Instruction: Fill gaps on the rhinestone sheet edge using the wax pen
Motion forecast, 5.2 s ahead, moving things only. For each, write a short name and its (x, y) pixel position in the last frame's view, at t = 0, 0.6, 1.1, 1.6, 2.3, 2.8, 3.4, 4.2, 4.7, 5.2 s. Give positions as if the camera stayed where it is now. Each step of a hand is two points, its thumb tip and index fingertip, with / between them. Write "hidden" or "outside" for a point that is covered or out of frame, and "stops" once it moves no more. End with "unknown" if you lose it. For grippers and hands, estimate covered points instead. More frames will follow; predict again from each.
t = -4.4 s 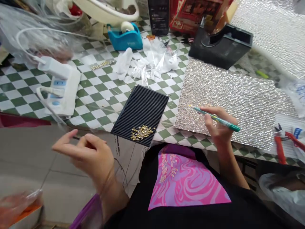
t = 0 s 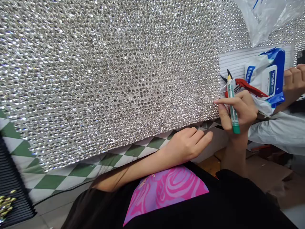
green wax pen: (233, 104) (234, 105) (246, 122) (249, 132) (250, 116) (235, 100) (235, 101) (252, 109) (264, 111) (264, 120)
left hand: (205, 140)/(210, 134) (204, 138)/(210, 133) (203, 138)/(209, 134) (203, 138)/(208, 134) (203, 137)/(208, 134) (202, 137)/(207, 135) (203, 138)/(208, 135) (201, 138)/(208, 133) (202, 135)/(210, 131) (201, 134)/(209, 130)
right hand: (219, 104)/(214, 102) (220, 105)/(215, 101) (242, 115)/(239, 104) (239, 120)/(234, 111) (246, 114)/(250, 99) (216, 103)/(215, 99) (215, 104)/(216, 100) (235, 104)/(238, 98) (241, 102)/(235, 98) (240, 108)/(239, 103)

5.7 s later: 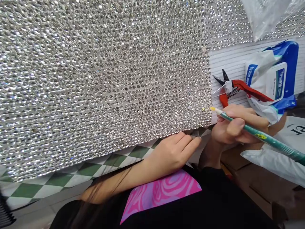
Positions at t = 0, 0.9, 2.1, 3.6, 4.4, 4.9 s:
green wax pen: (258, 134) (248, 138) (247, 141) (245, 137) (246, 137) (259, 130)
right hand: (236, 120)/(232, 111) (224, 120)/(218, 119) (223, 125)/(218, 121) (224, 123)/(220, 120) (227, 124)/(222, 121) (251, 124)/(247, 111)

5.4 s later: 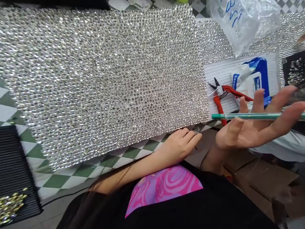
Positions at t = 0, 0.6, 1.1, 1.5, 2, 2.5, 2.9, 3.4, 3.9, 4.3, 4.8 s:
green wax pen: (260, 116) (244, 100) (250, 99) (257, 94) (259, 99) (136, 216) hidden outside outside outside outside
silver rhinestone sheet: (114, 80) (114, 80) (114, 80) (114, 80) (114, 80) (114, 80) (114, 80) (114, 80) (114, 80) (114, 80) (135, 93)
left hand: (194, 140)/(200, 136) (194, 142)/(199, 136) (194, 142)/(200, 137) (198, 148)/(193, 147) (199, 203)/(195, 193) outside outside/(35, 215) outside outside outside/(0, 98) (12, 118)/(13, 94)
right hand: (242, 121)/(301, 104) (228, 92)/(225, 86) (240, 94)/(232, 91) (233, 93)/(267, 80) (249, 102)/(279, 73) (141, 168)/(132, 170) (51, 228)/outside (75, 181)/(66, 186) unknown

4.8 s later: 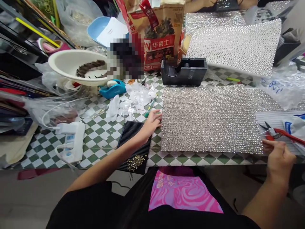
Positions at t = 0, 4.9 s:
silver rhinestone sheet: (211, 119) (206, 132)
left hand: (160, 120)/(161, 111) (154, 108)/(170, 110)

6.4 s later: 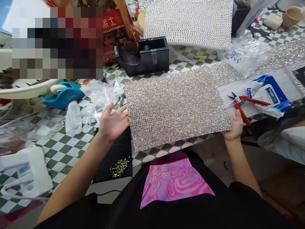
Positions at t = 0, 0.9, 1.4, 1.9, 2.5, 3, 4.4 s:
blue tape dispenser: (63, 95) (63, 95) (63, 95) (65, 96) (59, 92) (93, 80) (125, 61)
left hand: (113, 103)/(133, 101) (103, 124)/(108, 117) (21, 143)/(13, 141) (48, 97)/(38, 91) (59, 100)/(49, 87) (84, 93)/(75, 85) (54, 68)/(59, 70)
right hand: (236, 109)/(227, 107) (292, 142)/(275, 145) unknown

